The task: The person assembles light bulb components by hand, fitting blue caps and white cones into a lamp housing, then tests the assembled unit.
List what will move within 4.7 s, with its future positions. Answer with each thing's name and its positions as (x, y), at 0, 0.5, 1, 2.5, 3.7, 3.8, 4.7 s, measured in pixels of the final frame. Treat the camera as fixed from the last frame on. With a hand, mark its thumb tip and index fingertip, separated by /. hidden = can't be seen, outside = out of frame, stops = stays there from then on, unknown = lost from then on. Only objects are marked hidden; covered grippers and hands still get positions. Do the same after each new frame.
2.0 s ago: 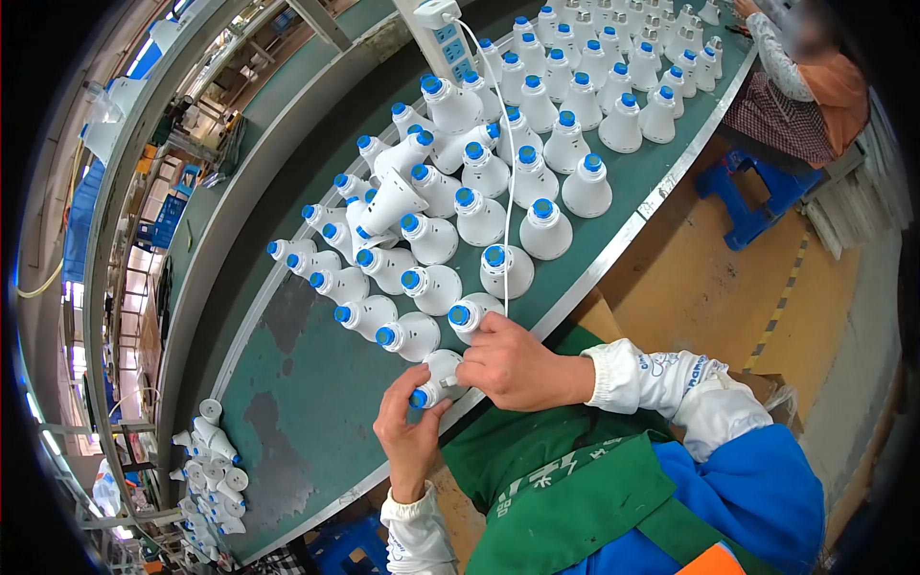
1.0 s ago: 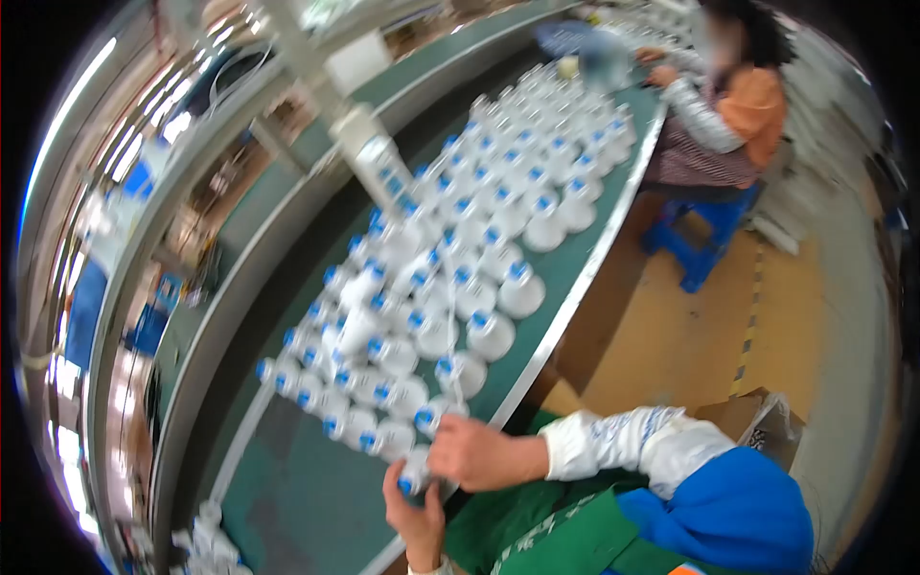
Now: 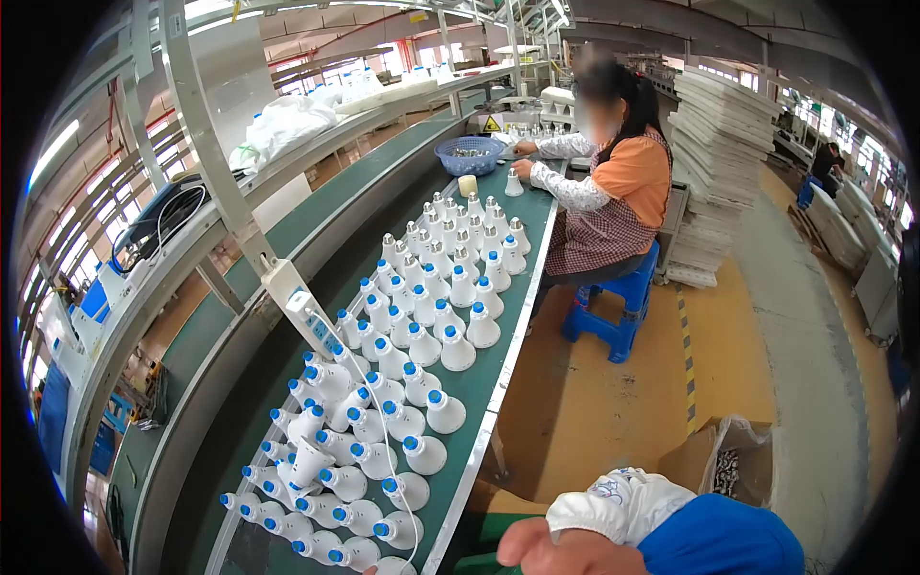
white bulb with blue cap: (392, 573) (394, 572) (391, 571) (397, 566) outside outside (278, 548)
white charging cable: (388, 457) (366, 453) (387, 441) (413, 424) (400, 402) (400, 401) (396, 392)
left hand: outside/(371, 570) outside/(369, 569) outside/(378, 568) (397, 565)/(375, 561) outside (267, 574)/(253, 570) (272, 546)/(252, 538)
right hand: outside outside/(387, 561) (412, 565)/(415, 561) (440, 542)/(440, 538) (429, 545)/(421, 539) stops

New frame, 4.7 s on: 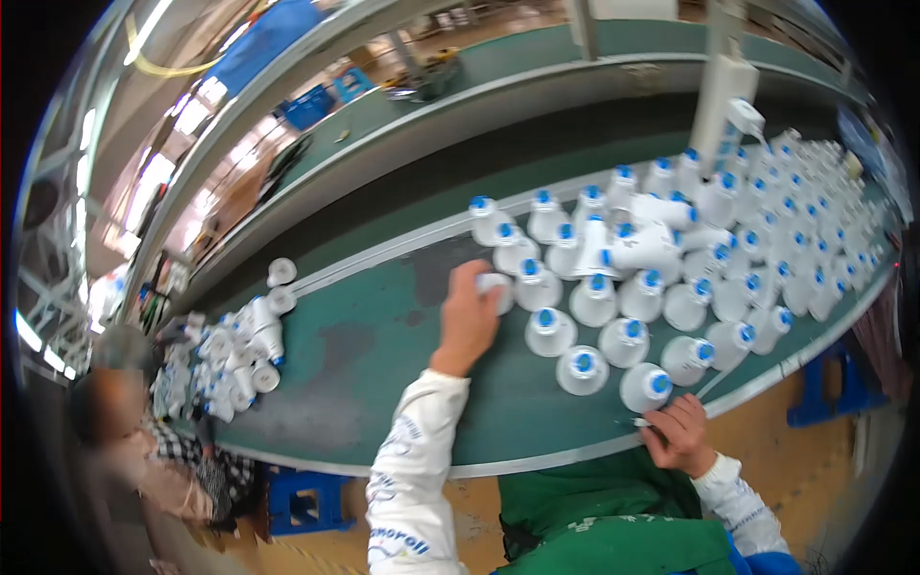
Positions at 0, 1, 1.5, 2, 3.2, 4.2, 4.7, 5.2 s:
white bulb with blue cap: hidden hidden hidden hidden (405, 370) (588, 423) stops
white charging cable: (783, 287) hidden hidden hidden (767, 292) (745, 305) (738, 306) (731, 305)
left hand: (494, 290)/(481, 267) (296, 274)/(270, 259) unknown

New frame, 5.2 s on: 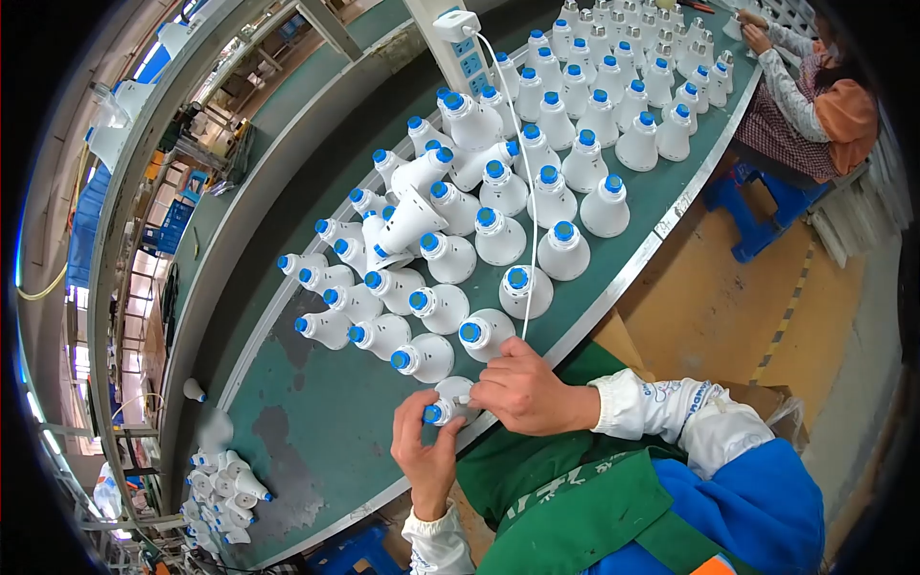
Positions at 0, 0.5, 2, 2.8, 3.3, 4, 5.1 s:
white charging cable: (532, 213) (530, 211) (532, 213) (532, 222) (533, 219) (533, 215) (550, 194)
left hand: (455, 420)/(432, 395) (458, 419)/(433, 397) (461, 406)/(433, 390) (455, 404)/(429, 391) (456, 404)/(431, 390) (458, 404)/(432, 391) (449, 413)/(410, 402)
right hand: (481, 401)/(487, 402) (472, 402)/(480, 400) (488, 400)/(496, 397) (484, 400)/(492, 399) (488, 398)/(496, 398) (490, 398)/(496, 400) (513, 400)/(520, 396)

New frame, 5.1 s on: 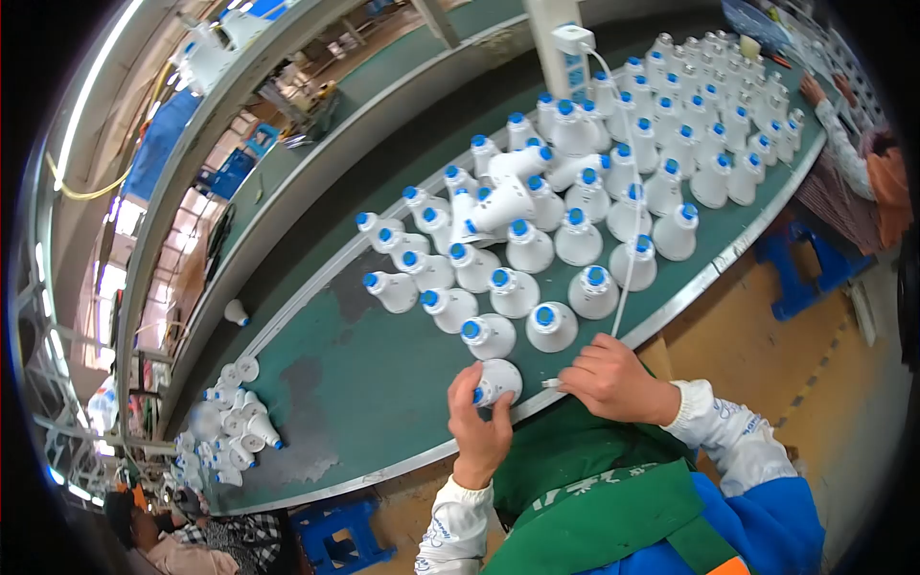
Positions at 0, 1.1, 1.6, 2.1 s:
white bulb with blue cap: (496, 382) (408, 326) stops
white bulb with blue cap: hidden (263, 428) (385, 405) (481, 386)
white charging cable: (637, 208) (616, 160) (641, 194) (622, 219)
left hand: (502, 391)/(473, 371) (276, 425)/(256, 438) (383, 424)/(367, 394) (483, 403)/(471, 374)
right hand: (566, 389)/(575, 386) (550, 372)/(541, 362) (545, 375)/(547, 368) (537, 395)/(552, 391)

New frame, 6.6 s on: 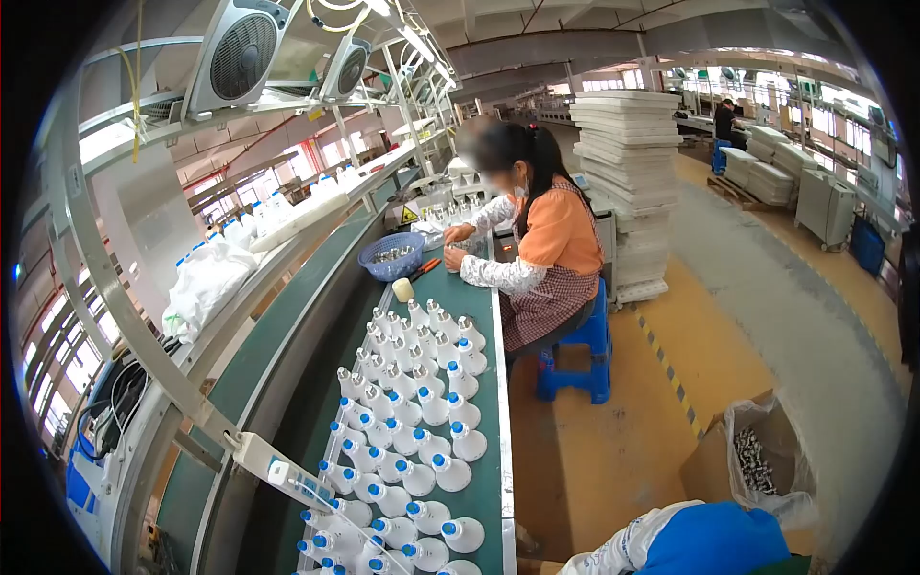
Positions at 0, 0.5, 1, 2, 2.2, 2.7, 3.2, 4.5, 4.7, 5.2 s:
white charging cable: hidden hidden hidden (400, 564) (399, 564) (398, 561) (418, 545) (430, 555) stops

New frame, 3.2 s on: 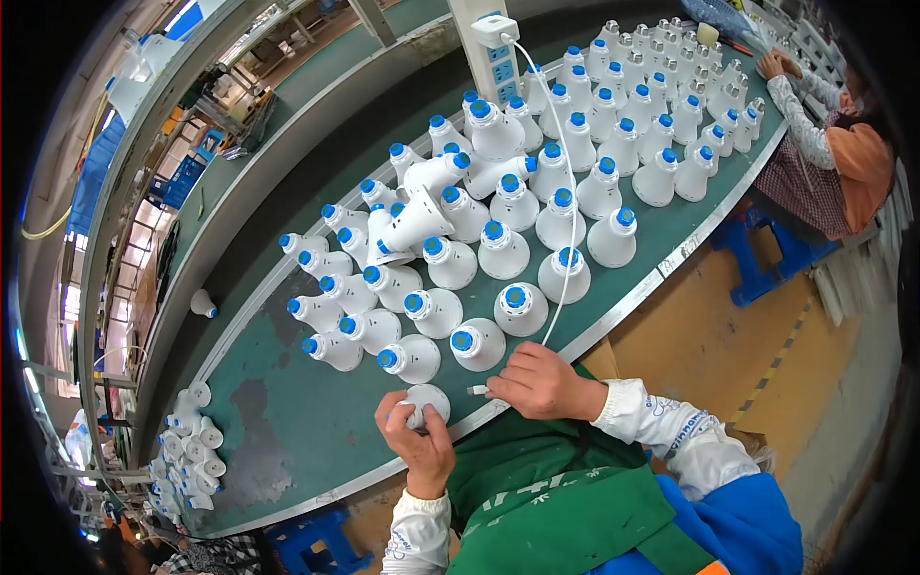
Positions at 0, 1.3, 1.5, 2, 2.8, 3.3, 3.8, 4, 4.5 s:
white bulb with blue cap: (423, 407) (427, 405) (427, 406) (426, 406) (440, 431) (452, 438) stops
white charging cable: (574, 208) (568, 230) (568, 231) (567, 228) (547, 212) (536, 213) stops
left hand: (425, 410)/(409, 405) (426, 413)/(406, 403) (424, 412)/(406, 402) (435, 416)/(406, 403) (440, 439)/(401, 422) (441, 454)/(406, 429) (440, 444)/(408, 431) stops
right hand: (494, 394)/(495, 384) (494, 392)/(499, 381) (494, 392)/(499, 381) (493, 391)/(498, 382) (473, 467)/(456, 397) (482, 475)/(455, 401) stops

